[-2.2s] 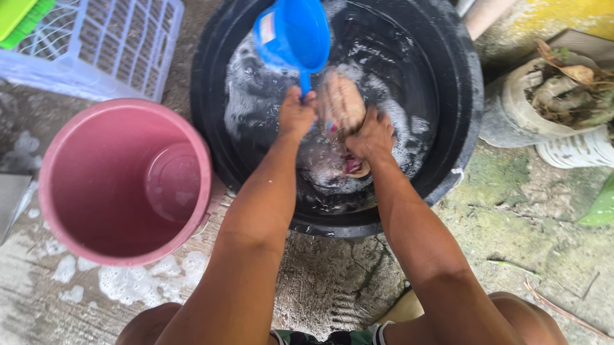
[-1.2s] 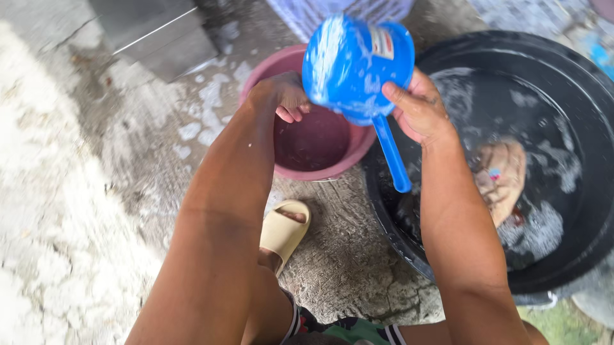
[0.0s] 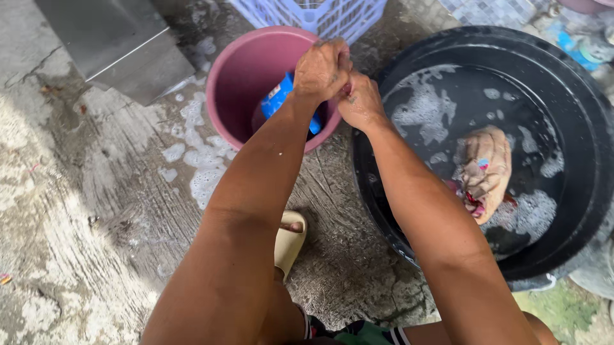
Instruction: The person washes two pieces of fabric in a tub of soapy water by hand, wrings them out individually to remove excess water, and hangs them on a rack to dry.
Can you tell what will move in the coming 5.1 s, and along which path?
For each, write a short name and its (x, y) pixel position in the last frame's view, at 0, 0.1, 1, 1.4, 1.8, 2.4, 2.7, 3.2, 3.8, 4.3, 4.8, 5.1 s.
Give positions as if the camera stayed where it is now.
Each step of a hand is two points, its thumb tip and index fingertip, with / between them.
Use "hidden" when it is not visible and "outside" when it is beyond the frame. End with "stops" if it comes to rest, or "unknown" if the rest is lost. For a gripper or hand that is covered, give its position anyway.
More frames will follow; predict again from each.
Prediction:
beige cloth with dark trim and blue backing: (485, 172) (485, 172) (461, 164) (449, 158) (451, 174) (540, 150) (474, 143) (424, 142) (476, 147) (453, 138) (437, 148) (439, 164)
left hand: (344, 60)/(341, 58) (378, 70)/(376, 67) (461, 135)/(444, 106) (426, 179)/(434, 158) (444, 139)/(422, 133) (559, 86)/(543, 69) (473, 116)/(468, 79) (435, 168)/(418, 149) (446, 108)/(442, 117) (439, 170)/(445, 144) (432, 158)/(423, 127) (438, 207)/(420, 191)
right hand: (341, 90)/(339, 82) (371, 101)/(371, 93) (466, 148)/(474, 139) (447, 178)/(457, 163) (463, 166)/(472, 157) (574, 115)/(592, 107) (476, 157)/(502, 138) (426, 196)/(457, 172) (493, 154)/(521, 127) (438, 202)/(463, 160) (436, 209)/(446, 191) (456, 150)/(486, 136)

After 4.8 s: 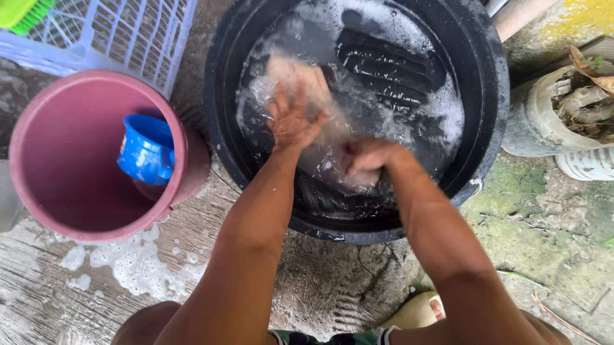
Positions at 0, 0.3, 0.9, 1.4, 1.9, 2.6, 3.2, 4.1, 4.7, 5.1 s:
beige cloth with dark trim and blue backing: (317, 110) (328, 125) (318, 128) (331, 96) (309, 83) (331, 91) (325, 81) (326, 89) (340, 108) (350, 169)
left hand: (324, 118)/(301, 91) (355, 162)/(337, 153) (285, 103)/(301, 109) (319, 65)/(320, 72) (341, 141)/(310, 129) (339, 92)/(299, 85) (346, 155)/(329, 150) (360, 116)/(345, 102) (349, 118)/(329, 86) (347, 139)/(335, 150)
right hand: (354, 166)/(359, 140) (339, 98)/(361, 68) (324, 119)/(326, 110) (333, 69)/(344, 62) (347, 165)/(363, 132) (352, 104)/(368, 86) (349, 154)/(364, 144) (370, 126)/(377, 98) (345, 166)/(346, 157) (366, 125)/(384, 111)

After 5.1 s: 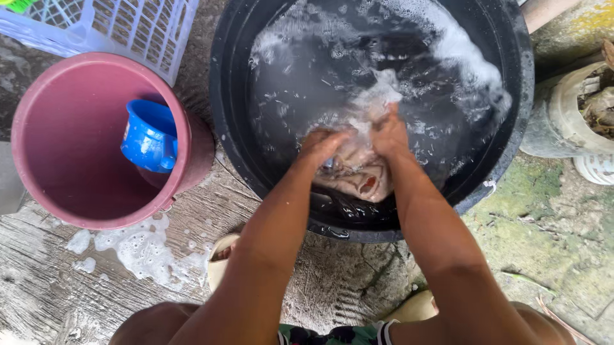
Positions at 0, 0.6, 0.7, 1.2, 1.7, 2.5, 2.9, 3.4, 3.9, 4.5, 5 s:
beige cloth with dark trim and blue backing: (355, 165) (347, 118) (352, 111) (344, 105) (318, 90) (326, 72) (328, 90) (332, 93) (360, 88) (320, 113) (319, 109)
left hand: (353, 135)/(340, 146) (338, 76)/(347, 72) (349, 68)/(353, 61) (338, 38)/(309, 35) (338, 143)/(325, 114) (341, 62)/(349, 55) (351, 138)/(324, 96) (348, 171)/(340, 108) (360, 84)/(362, 86) (369, 111)/(341, 99) (358, 133)/(340, 124)
right hand: (373, 121)/(393, 106) (369, 85)/(364, 76) (375, 74)/(360, 70) (345, 93)/(361, 70) (349, 169)/(358, 146) (344, 82)/(387, 19) (360, 153)/(364, 106) (358, 148)/(365, 116) (396, 112)/(429, 51) (368, 129)/(385, 104) (367, 142)/(380, 133)

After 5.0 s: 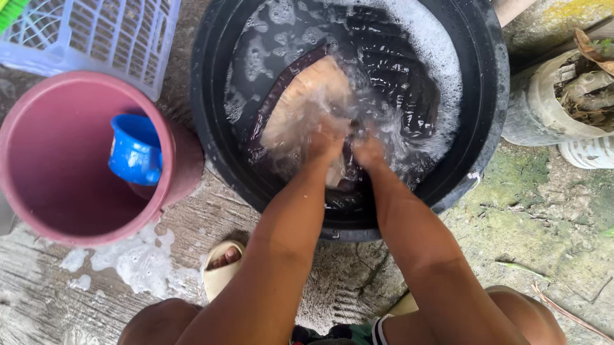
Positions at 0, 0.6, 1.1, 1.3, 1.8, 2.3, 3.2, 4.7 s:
beige cloth with dark trim and blue backing: (305, 107) (377, 26) hidden hidden hidden hidden hidden hidden
left hand: (345, 129)/(327, 121) outside unknown
right hand: (355, 138)/(368, 127) (357, 52)/outside unknown

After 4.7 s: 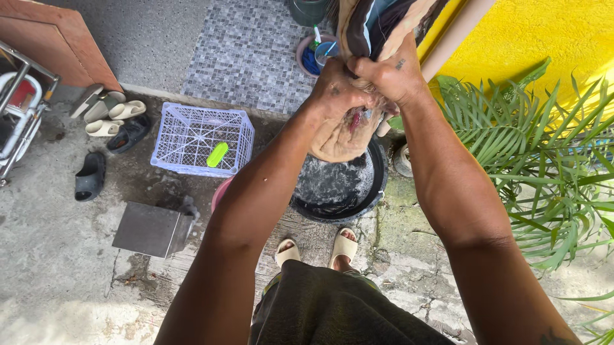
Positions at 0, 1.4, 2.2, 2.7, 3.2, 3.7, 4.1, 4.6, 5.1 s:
beige cloth with dark trim and blue backing: (360, 96) (400, 39) (374, 70) (376, 52) (392, 42) (393, 32) (393, 35) (395, 45) (364, 104)
left hand: (370, 97)/(371, 76) (374, 89)/(325, 40) (373, 104)/(379, 84) (373, 88)/(378, 73) (392, 72)/(366, 24) (372, 79)/(334, 29) (380, 100)/(358, 46) (377, 111)/(383, 86) (356, 122)/(348, 99)
right hand: (355, 63)/(366, 21) (363, 48)/(369, 39) (373, 58)/(373, 35) (376, 53)/(373, 22) (357, 91)/(360, 69) (353, 51)/(359, 41) (361, 62)/(367, 42) (365, 72)/(369, 52) (376, 78)/(363, 116)

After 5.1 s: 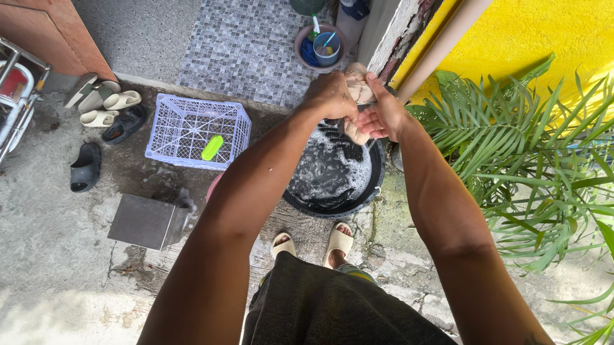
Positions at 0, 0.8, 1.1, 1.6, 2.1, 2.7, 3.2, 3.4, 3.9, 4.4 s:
beige cloth with dark trim and blue backing: (358, 101) (354, 120) (343, 101) (356, 121) (386, 95) (365, 115) (369, 127) (359, 138) (361, 124) (355, 116)
left hand: (349, 119)/(342, 95) (380, 102)/(323, 36) (373, 89)/(362, 57) (381, 98)/(377, 59) (384, 117)/(407, 85) (394, 116)/(387, 105) (386, 105)/(397, 89) (399, 112)/(394, 99) (387, 103)/(373, 99) (389, 82)/(381, 57)
right hand: (371, 74)/(358, 113) (347, 91)/(358, 65) (348, 124)/(355, 81) (361, 34)/(367, 31) (451, 52)/outside (358, 56)/(365, 36) (374, 47)/(377, 21) (371, 49)/(387, 39) (351, 58)/(365, 47) (358, 111)/(380, 38)

